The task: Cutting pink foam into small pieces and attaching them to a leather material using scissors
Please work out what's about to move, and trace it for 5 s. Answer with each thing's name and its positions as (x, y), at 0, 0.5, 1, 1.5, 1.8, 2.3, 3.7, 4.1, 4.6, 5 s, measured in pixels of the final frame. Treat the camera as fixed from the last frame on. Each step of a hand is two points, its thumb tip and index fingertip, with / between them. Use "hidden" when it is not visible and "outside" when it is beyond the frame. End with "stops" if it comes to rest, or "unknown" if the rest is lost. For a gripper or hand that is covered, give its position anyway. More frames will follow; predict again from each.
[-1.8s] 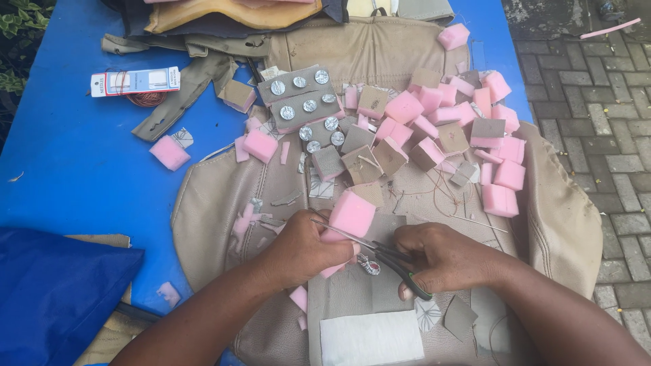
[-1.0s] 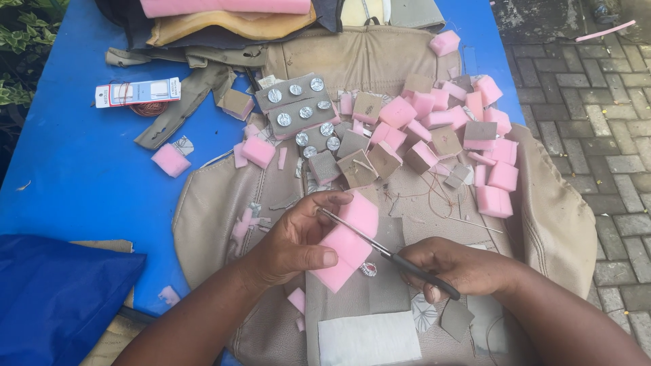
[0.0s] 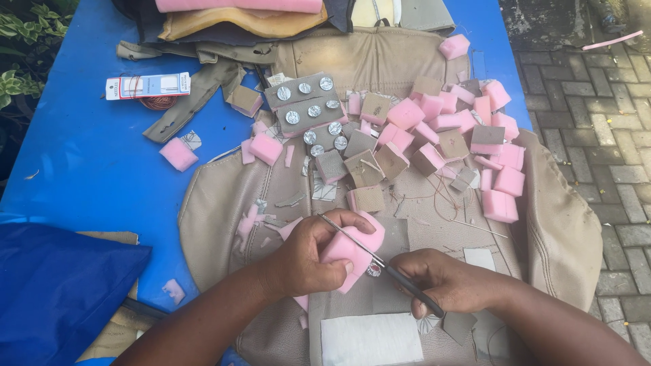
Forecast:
black-handled scissors: (382, 262) (381, 264) (418, 240) (400, 235) (396, 241) (388, 247) stops
small pink foam piece: (368, 232) (375, 240) (379, 233) (357, 223) (346, 225) (348, 226) (339, 219) (337, 219) (343, 223) (346, 228)
longer pink foam block: (346, 260) (352, 266) (356, 279) stops
left hand: (341, 267)/(366, 247) (348, 276)/(377, 244) (357, 271)/(380, 229) (359, 244)/(359, 204) (355, 240)/(348, 205) (359, 243)/(351, 213) (344, 233)/(337, 205) (344, 231)/(336, 204) (353, 236)/(347, 207) (356, 239)/(351, 214)
right hand: (410, 312)/(419, 293) (406, 319)/(418, 299) (459, 293)/(434, 286) (403, 281)/(417, 270) (400, 293)/(421, 266) (392, 296)/(421, 266) (394, 296)/(419, 268) (389, 287)/(421, 264) (387, 291)/(418, 266) (388, 294)/(416, 269)

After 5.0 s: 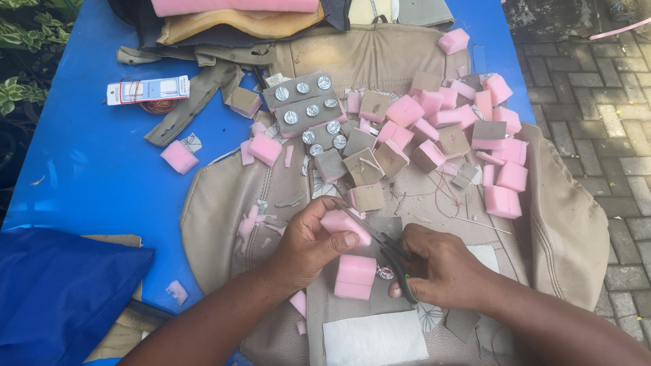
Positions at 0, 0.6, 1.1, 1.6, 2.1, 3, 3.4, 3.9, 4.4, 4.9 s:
black-handled scissors: (384, 243) (384, 240) (395, 230) (393, 228) (391, 232) (386, 239) stops
small pink foam piece: (346, 227) (347, 229) (343, 221) (338, 206) (328, 208) (338, 215) (340, 217) (345, 224) (345, 224) (333, 215)
left hand: (356, 238)/(351, 213) (354, 240)/(351, 217) (346, 236)/(344, 212) (339, 218)/(338, 209) (338, 221)/(324, 190) (347, 228)/(337, 198) (350, 229)/(339, 204) (355, 234)/(344, 214) (348, 237)/(346, 208) (338, 224)/(330, 197)
right hand: (389, 293)/(418, 267) (395, 273)/(399, 277) (396, 280)/(418, 262) (397, 282)/(419, 262) (397, 283)/(422, 256) (390, 289)/(419, 261) stops

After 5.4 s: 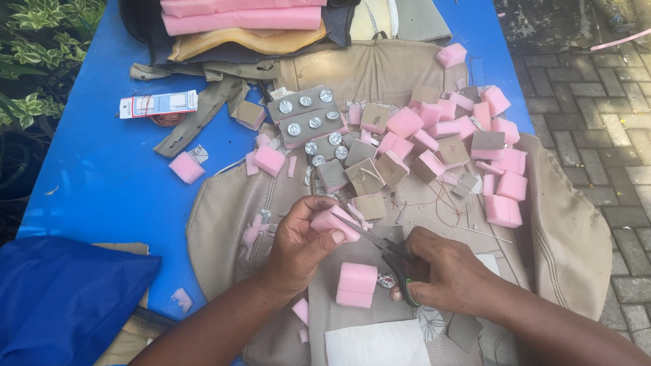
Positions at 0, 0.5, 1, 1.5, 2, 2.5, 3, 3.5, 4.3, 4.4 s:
black-handled scissors: (388, 248) (386, 243) (398, 235) (390, 242) (387, 246) (385, 246) (382, 246) (381, 243) (395, 226) (396, 226)
small pink foam piece: (336, 224) (337, 222) (334, 217) (329, 215) (333, 218) (333, 220) (336, 223) (340, 222) (363, 261) (360, 255)
left hand: (340, 235)/(334, 207) (339, 235)/(331, 206) (336, 221)/(331, 198) (335, 222)/(324, 201) (342, 227)/(336, 200) (342, 226)/(337, 201) (347, 230)/(345, 207) (349, 233)/(347, 209) (358, 276)/(378, 214) (351, 269)/(370, 211)
right hand: (392, 296)/(422, 269) (393, 277)/(412, 272) (398, 279)/(420, 264) (394, 292)/(420, 268) (392, 291)/(422, 266) (390, 284)/(421, 267) (386, 286)/(418, 268) (386, 279)/(419, 269) (420, 260)/(440, 232) (425, 261)/(442, 231)

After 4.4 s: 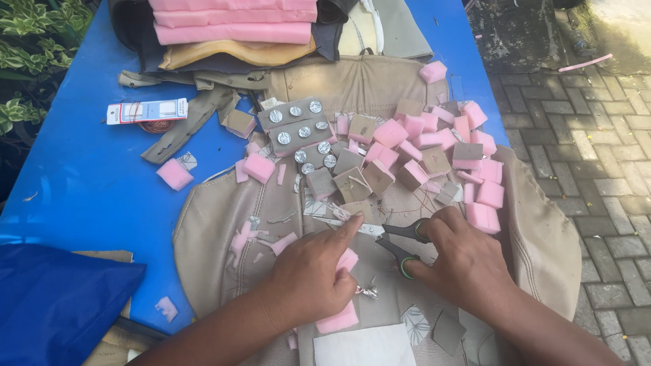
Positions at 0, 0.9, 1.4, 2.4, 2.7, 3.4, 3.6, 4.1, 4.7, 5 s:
black-handled scissors: (382, 232) (399, 248) (397, 262) (421, 231) (410, 229) (398, 229) stops
small pink foam piece: (347, 261) (327, 220) (349, 234) (378, 240) (389, 259) stops
longer pink foam block: (337, 318) (337, 318) (337, 318) (337, 318) (337, 318) (353, 274) (336, 256) (332, 239) (352, 237) (363, 270)
small crumpled glue tube: (367, 291) (367, 291) (367, 291) (367, 291) (367, 291) (367, 291) (367, 291) (346, 285) (396, 246) (408, 221)
left hand: (339, 273)/(357, 216) (338, 231)/(332, 207) (364, 232)/(367, 218) (368, 243)/(376, 215) (370, 269)/(383, 229) (349, 268)/(359, 246) (331, 234)/(348, 222) (331, 225)/(342, 198) (338, 232)/(357, 207) (380, 267)/(372, 239)
right hand: (410, 265)/(425, 236) (408, 295)/(435, 281) (405, 307)/(415, 297) (420, 270)/(441, 255) (434, 267)/(448, 250) (414, 276)/(412, 261) (380, 301)/(392, 274) (357, 283)/(359, 264) (390, 265)/(401, 258) (406, 240)/(416, 237)

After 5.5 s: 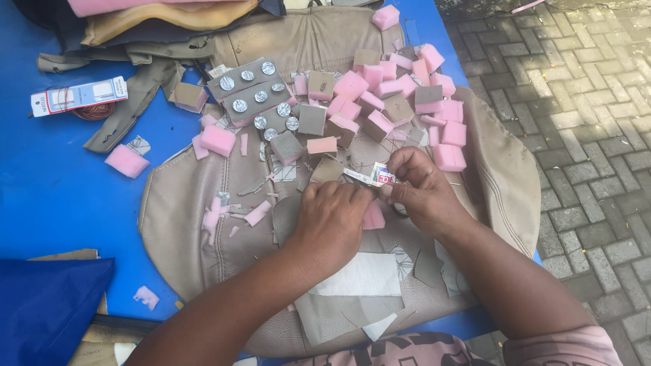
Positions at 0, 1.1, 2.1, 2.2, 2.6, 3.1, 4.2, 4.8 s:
small pink foam piece: (372, 216) (368, 200) (364, 202) (361, 200) (358, 202) (372, 212) (352, 203) (347, 199)
small crumpled glue tube: (384, 175) (386, 205) (401, 204) (398, 206) (404, 194) (405, 199) (410, 204) (392, 191)
left hand: (359, 213)/(363, 203) (360, 218)/(368, 166) (362, 218)/(367, 177) (359, 215)/(361, 174) (352, 217)/(364, 174) (365, 232)/(375, 184) (344, 221)/(358, 180) (333, 215)/(354, 170)
right hand: (380, 187)/(388, 169) (390, 200)/(385, 197) (387, 205)/(400, 200) (385, 207)/(399, 202) (400, 197)/(401, 187) (397, 199)/(395, 197) (395, 199)/(394, 199) (401, 213)/(393, 205)

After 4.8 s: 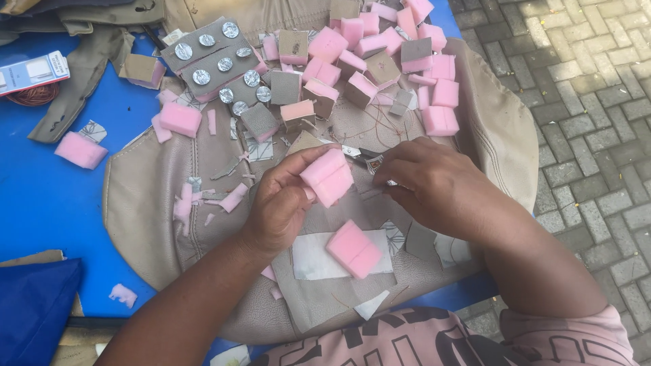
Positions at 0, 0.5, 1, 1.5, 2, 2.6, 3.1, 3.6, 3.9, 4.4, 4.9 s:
small pink foam piece: (328, 177) (330, 169) (341, 175) (340, 177) (341, 178) (333, 169) (339, 165) (347, 170) (345, 162) (332, 167) (313, 159)
small crumpled glue tube: (376, 165) (406, 189) stops
small gray leather square: (421, 242) (414, 239) (395, 191) (357, 184) (355, 182) (350, 180) (346, 180) (340, 159) hidden hidden hidden
left hand: (311, 197)/(332, 145) (316, 188)/(332, 138) (331, 190)/(342, 144) (337, 195)/(349, 151) (339, 197)/(349, 152) (339, 188)/(343, 149) (326, 170)/(338, 150) (311, 161)/(329, 142) (338, 175)/(332, 145) (343, 186)/(334, 146) (320, 171)/(314, 152)
right hand: (387, 189)/(377, 181) (419, 240)/(414, 232) (402, 183)/(389, 175) (360, 180)/(358, 163) (360, 176)/(362, 161) (363, 165)/(365, 150) (356, 183)/(347, 152) (348, 182)/(339, 155) (351, 178)/(343, 141) (349, 181)/(347, 147) (390, 175)/(403, 156)

